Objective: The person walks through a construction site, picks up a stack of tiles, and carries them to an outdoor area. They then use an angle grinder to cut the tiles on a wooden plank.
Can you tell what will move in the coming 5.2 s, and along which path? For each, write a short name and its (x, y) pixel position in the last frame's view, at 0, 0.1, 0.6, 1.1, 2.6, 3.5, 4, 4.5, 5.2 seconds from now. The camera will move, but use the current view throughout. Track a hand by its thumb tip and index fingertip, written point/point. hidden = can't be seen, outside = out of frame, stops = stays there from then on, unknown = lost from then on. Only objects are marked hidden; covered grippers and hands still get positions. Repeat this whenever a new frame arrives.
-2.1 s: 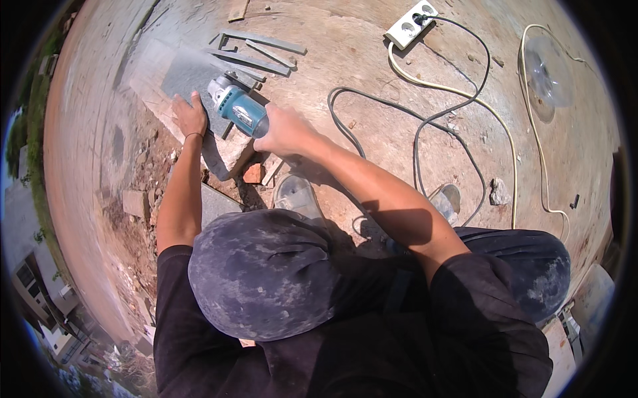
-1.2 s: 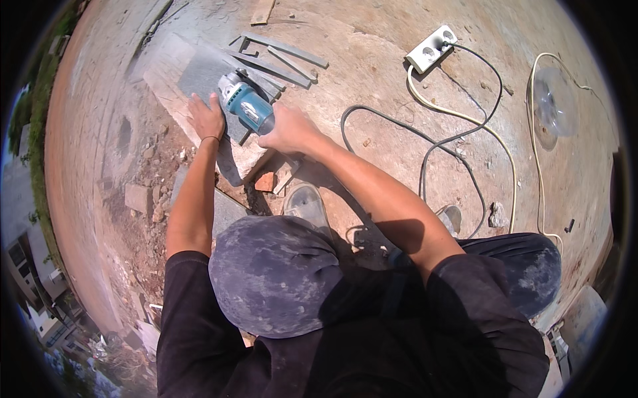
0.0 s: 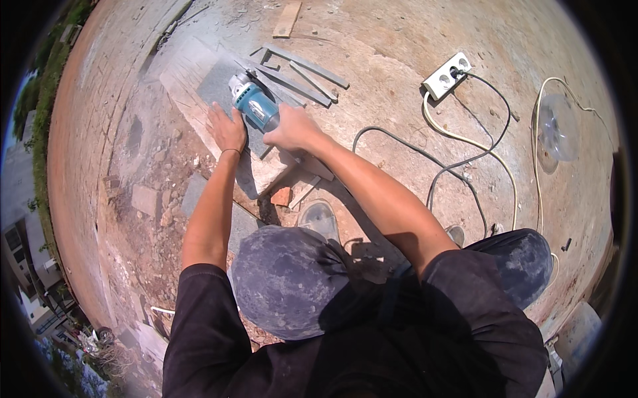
teal angle grinder: (257, 105) (256, 104) (249, 99) (244, 93) (221, 75) (221, 73) (222, 74) (223, 75) (227, 78)
gray rectangular tile: (228, 94) hidden hidden hidden (247, 116) stops
right hand: (268, 137)/(286, 118) (268, 135)/(285, 115) (260, 131)/(278, 110) (253, 122)/(271, 102) (227, 102)/(243, 88) (225, 98)/(242, 84) (228, 100)/(242, 84) (229, 102)/(243, 86) (232, 105)/(249, 89)

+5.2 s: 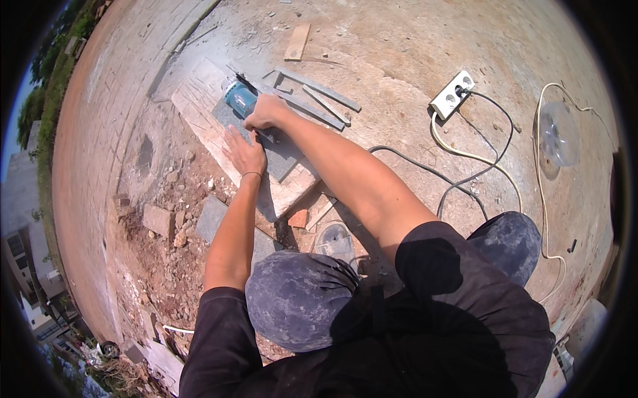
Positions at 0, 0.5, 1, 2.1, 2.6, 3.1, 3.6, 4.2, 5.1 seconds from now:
teal angle grinder: (243, 101) (246, 105) (249, 109) (256, 117) (261, 119) (265, 123) (268, 126) (276, 130) (284, 137)
gray rectangular tile: (262, 135) (260, 136) (258, 137) (251, 129) hidden hidden hidden hidden (246, 117)

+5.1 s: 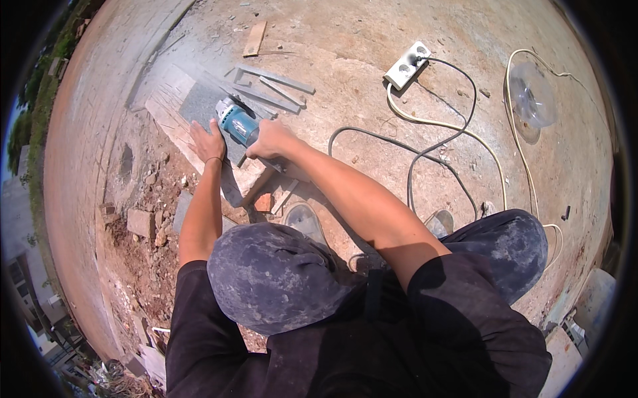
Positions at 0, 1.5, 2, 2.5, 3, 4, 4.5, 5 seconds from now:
teal angle grinder: (240, 125) (252, 131) (257, 135) (261, 137) (301, 122) (346, 71) (339, 72) (311, 80)
gray rectangular tile: (212, 115) hidden hidden hidden (226, 112) (169, 223) (202, 291) (243, 316)
right hand: (253, 157)/(266, 137) (264, 161)/(281, 142) (268, 164)/(284, 145) (273, 168)/(286, 147) (306, 155)/(316, 144) (344, 93)/(350, 95) (340, 93)/(346, 95) (312, 96)/(319, 96)

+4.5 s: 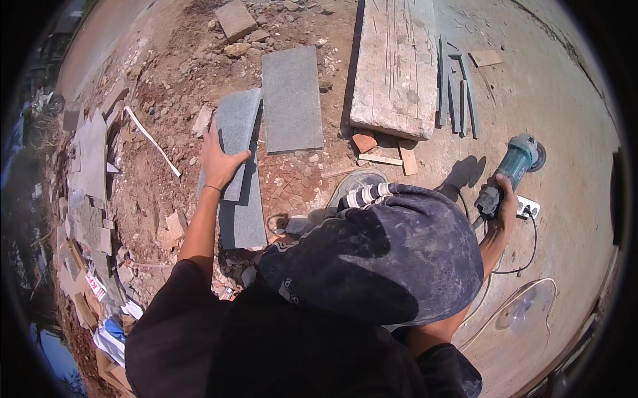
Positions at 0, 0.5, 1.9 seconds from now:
teal angle grinder: (512, 168) (501, 149) (513, 163)
gray rectangular tile: (234, 142) (234, 198) (253, 198)
gray rectangular tile: (292, 99) (292, 99) (337, 61)
left hand: (246, 154)/(213, 124) (256, 215)/(221, 191) (302, 55)/(307, 59)
right hand: (499, 177)/(495, 178) (491, 156)/(487, 157) (497, 171)/(494, 173)

